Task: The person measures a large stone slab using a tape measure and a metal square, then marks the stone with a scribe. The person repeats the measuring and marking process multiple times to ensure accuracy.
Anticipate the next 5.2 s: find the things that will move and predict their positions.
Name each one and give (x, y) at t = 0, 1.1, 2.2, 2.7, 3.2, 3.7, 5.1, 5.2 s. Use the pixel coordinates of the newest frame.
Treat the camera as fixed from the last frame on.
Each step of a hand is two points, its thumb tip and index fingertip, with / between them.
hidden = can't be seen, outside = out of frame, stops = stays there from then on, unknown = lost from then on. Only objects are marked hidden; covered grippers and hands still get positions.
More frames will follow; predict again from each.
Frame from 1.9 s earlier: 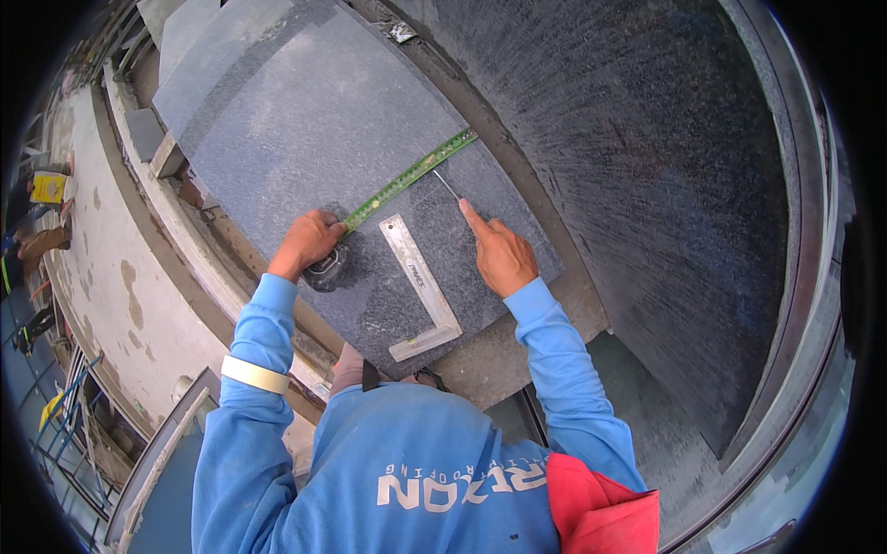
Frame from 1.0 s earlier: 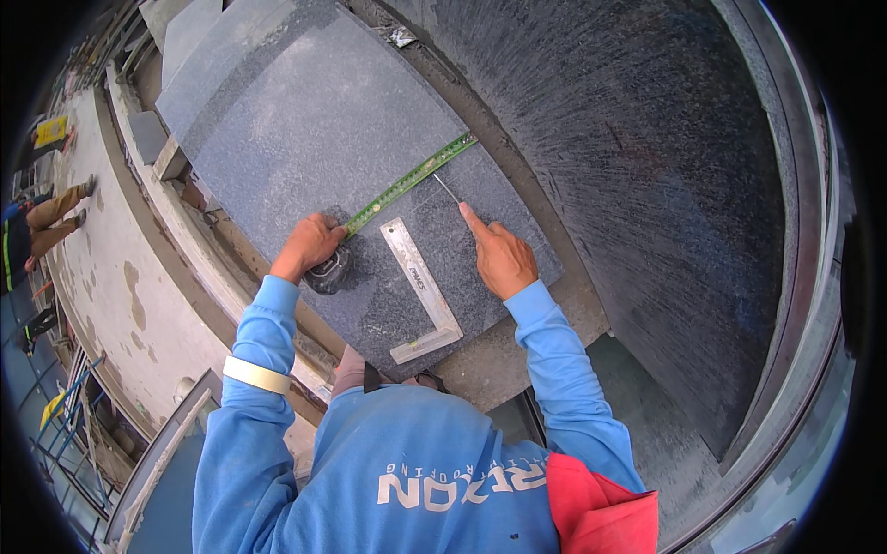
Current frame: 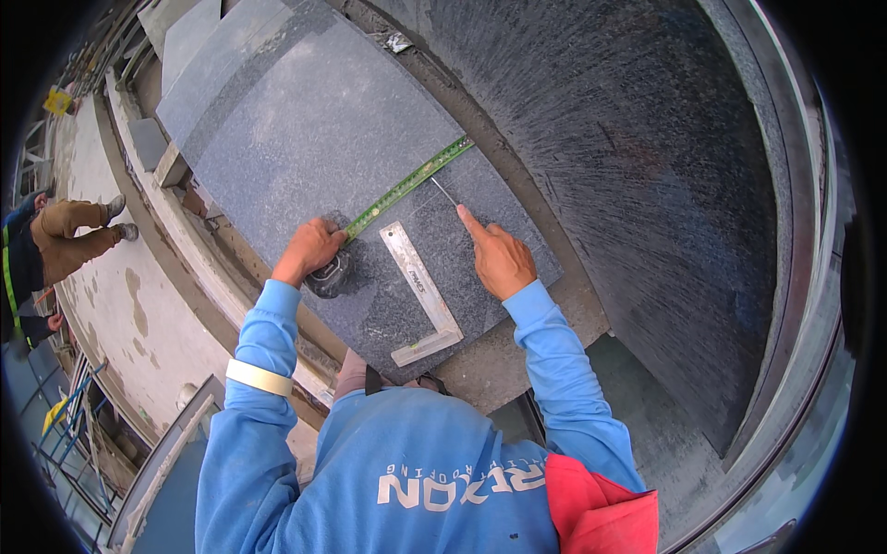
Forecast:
black tape measure with green tape: (328, 276) (328, 274) (307, 208) (303, 197) stops
L-shaped metal square: (423, 294) (423, 294) (426, 294) (422, 282) (432, 229) (436, 216) stops
pointed metal scribe blade: (449, 197) (449, 196) (446, 305) (438, 305) (453, 256) (478, 234) (494, 229) (494, 228)
left hand: (343, 233)/(334, 240) (343, 233)/(335, 240) (285, 163)/(263, 153) (389, 260)/(379, 228) (413, 226)/(395, 170) (418, 214)/(394, 158) stops
right hand: (480, 243)/(463, 208) (479, 245)/(462, 210) (439, 345)/(459, 305) (442, 336)/(455, 306) (454, 281)/(470, 264) (463, 262)/(479, 256) (469, 256)/(480, 251) (469, 255)/(481, 251)

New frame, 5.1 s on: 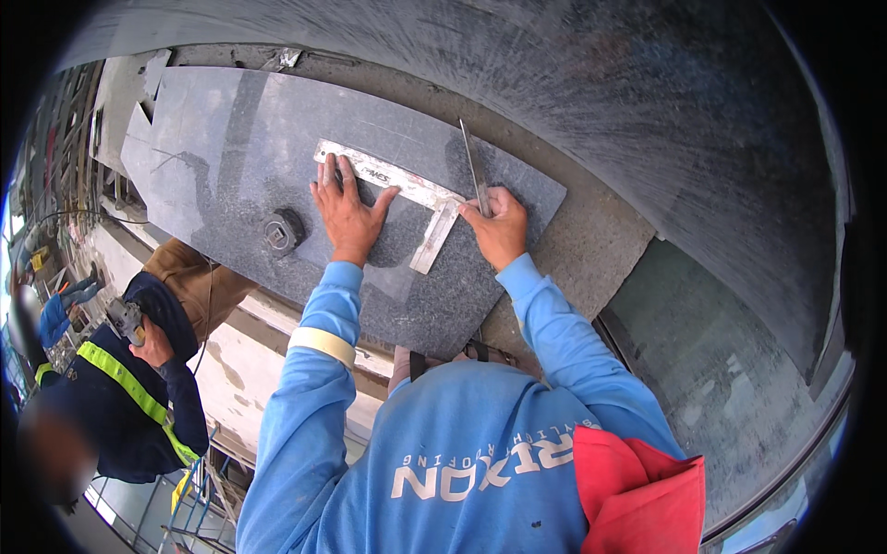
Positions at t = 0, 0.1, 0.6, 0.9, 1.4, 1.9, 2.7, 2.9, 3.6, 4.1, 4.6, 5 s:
pointed metal scribe blade: (475, 169) (475, 168) (478, 165) (478, 165) (479, 165) (477, 164) (487, 162) (473, 175) (453, 161) (457, 151) stops
left hand: (396, 189)/(342, 155) (396, 189)/(343, 155) (398, 184)/(344, 153) (397, 184)/(342, 153) (396, 185)/(343, 154) (415, 180)/(344, 152) stops
right hand: (461, 207)/(472, 197) (461, 207)/(474, 197) (464, 205)/(475, 195) (465, 206)/(476, 194) (465, 204)/(475, 192) (462, 201)/(474, 191) (484, 200)/(487, 197) (494, 204)/(493, 182) (453, 200)/(457, 180) (452, 198)/(454, 181) (452, 196)/(453, 180) (468, 182)/(465, 154)

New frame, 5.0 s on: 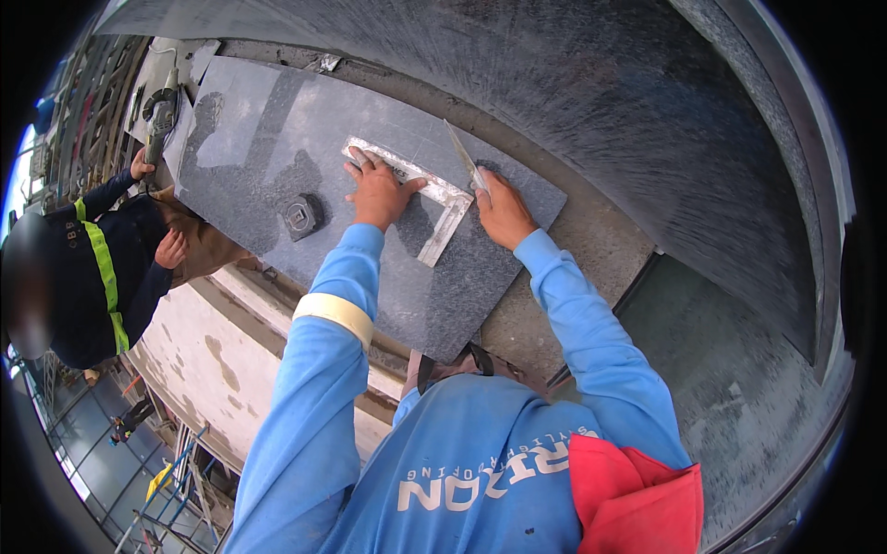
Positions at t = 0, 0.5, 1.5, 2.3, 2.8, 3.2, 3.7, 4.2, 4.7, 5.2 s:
L-shaped metal square: (423, 180) (422, 183) (422, 183) (421, 182) (418, 180) (412, 175) (411, 177) (420, 180) (429, 180) (456, 243)
pointed metal scribe blade: (467, 159) (454, 176) (474, 197) (452, 186) (431, 175) (410, 165) (403, 161) (450, 184) (501, 208) (543, 298)
left hand: (427, 185)/(369, 153) (423, 186)/(367, 155) (424, 187)/(365, 155) (427, 188)/(368, 155) (426, 189)/(368, 158) (424, 186)/(367, 156) (422, 185)/(367, 155) (426, 187)/(371, 158) (430, 179)/(375, 151) (475, 304)/(475, 275)
right hand: (477, 191)/(475, 166) (503, 212)/(473, 182) (524, 233)/(492, 201) (491, 212)/(470, 191) (472, 205)/(444, 178) (451, 193)/(430, 169) (441, 188)/(420, 164) (488, 208)/(461, 182) (547, 225)/(515, 205) (548, 331)/(555, 297)

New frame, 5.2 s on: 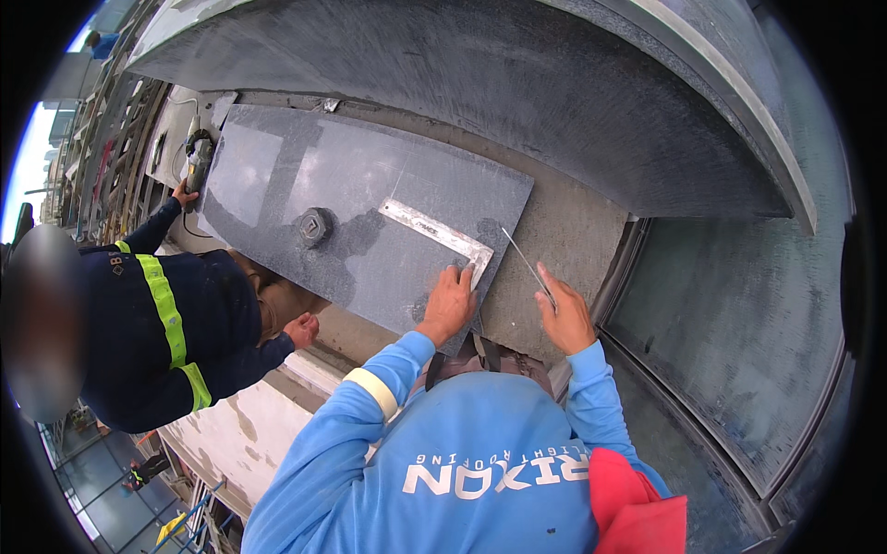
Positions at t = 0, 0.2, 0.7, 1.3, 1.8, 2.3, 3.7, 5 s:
black tape measure with green tape: (316, 226) (316, 226) (317, 225) (344, 255) (375, 310) (337, 285) (375, 376) (431, 145)
L-shaped metal square: (448, 237) (475, 258) (489, 268) (489, 268) (489, 268) (489, 268) (489, 268) hidden
pointed metal scribe blade: (528, 266) (537, 276) (481, 264) (462, 282) (415, 288) (383, 268) (482, 463) (471, 301)
left hand: (473, 296)/(470, 267) (468, 324)/(476, 301) (350, 256)/(342, 227) (340, 267)/(358, 242) (367, 316)/(397, 292) (348, 275)/(373, 280) (393, 379)/(393, 373) (457, 149)/(450, 145)
right hand: (539, 297)/(539, 264) (549, 305)/(550, 278) (488, 300)/(494, 276) (457, 317)/(468, 295) (410, 291)/(397, 304) (361, 285)/(365, 287) (490, 453)/(487, 447) (469, 317)/(480, 311)

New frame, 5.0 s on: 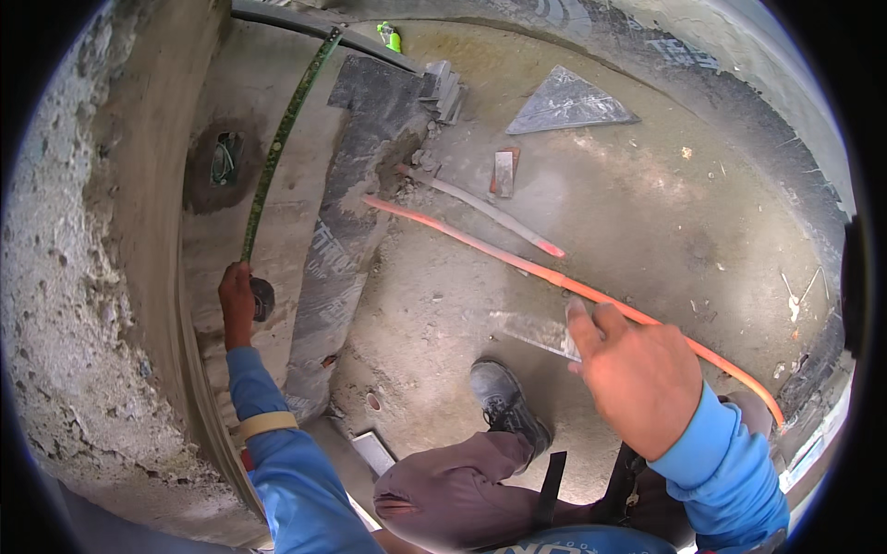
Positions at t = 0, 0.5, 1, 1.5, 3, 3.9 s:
black tape measure with green tape: (258, 298) (231, 267) (233, 268) (237, 261) stops
pointed metal scribe blade: (538, 332) (522, 309) (523, 308) stops
left hand: (247, 266)/(253, 272) (210, 234)/(216, 240) stops
right hand: (593, 360)/(591, 309) (572, 348)/(569, 294) (571, 345)/(568, 295) (572, 349)/(570, 297) (576, 353)/(577, 299) (580, 356)/(578, 298)

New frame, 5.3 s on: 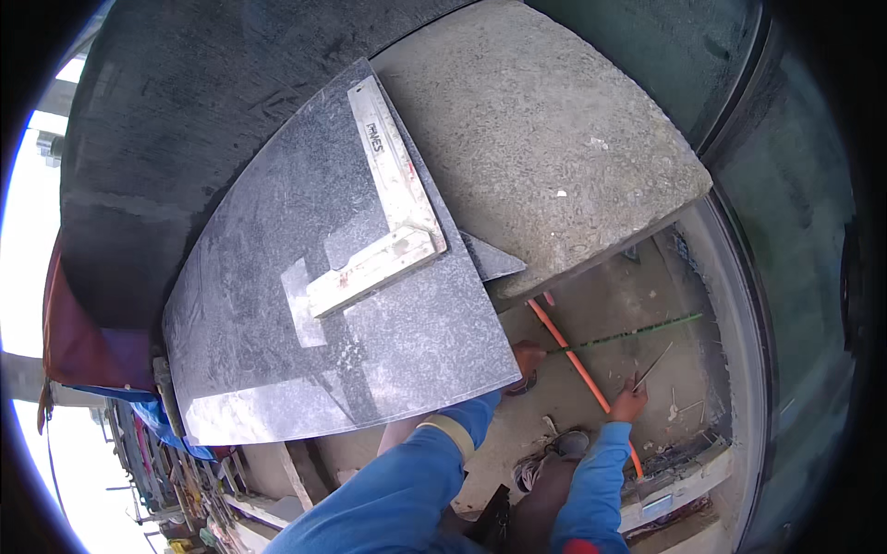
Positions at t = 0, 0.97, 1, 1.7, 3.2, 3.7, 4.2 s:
black tape measure with green tape: (523, 378) (194, 413) (193, 406) (167, 330) (206, 314) (209, 320) (195, 309)
L-shaped metal square: (395, 201) (395, 201) (392, 180) (244, 301) (223, 332) stops
pointed metal scribe blade: (649, 371) (488, 121) (463, 127) (267, 305) (448, 83) (454, 83) (407, 64)
left hand: (539, 358)/(537, 357) (201, 380)/(211, 398) (198, 368)/(207, 388) (179, 294)/(185, 313) (237, 283)/(243, 290) (239, 280)/(241, 297) (237, 276)/(237, 296)
right hand: (633, 375)/(636, 372) (454, 186)/(509, 161) (436, 182)/(490, 144) (251, 317)/(276, 299) (427, 123)/(450, 124) (430, 127)/(455, 130) (395, 88)/(425, 62)

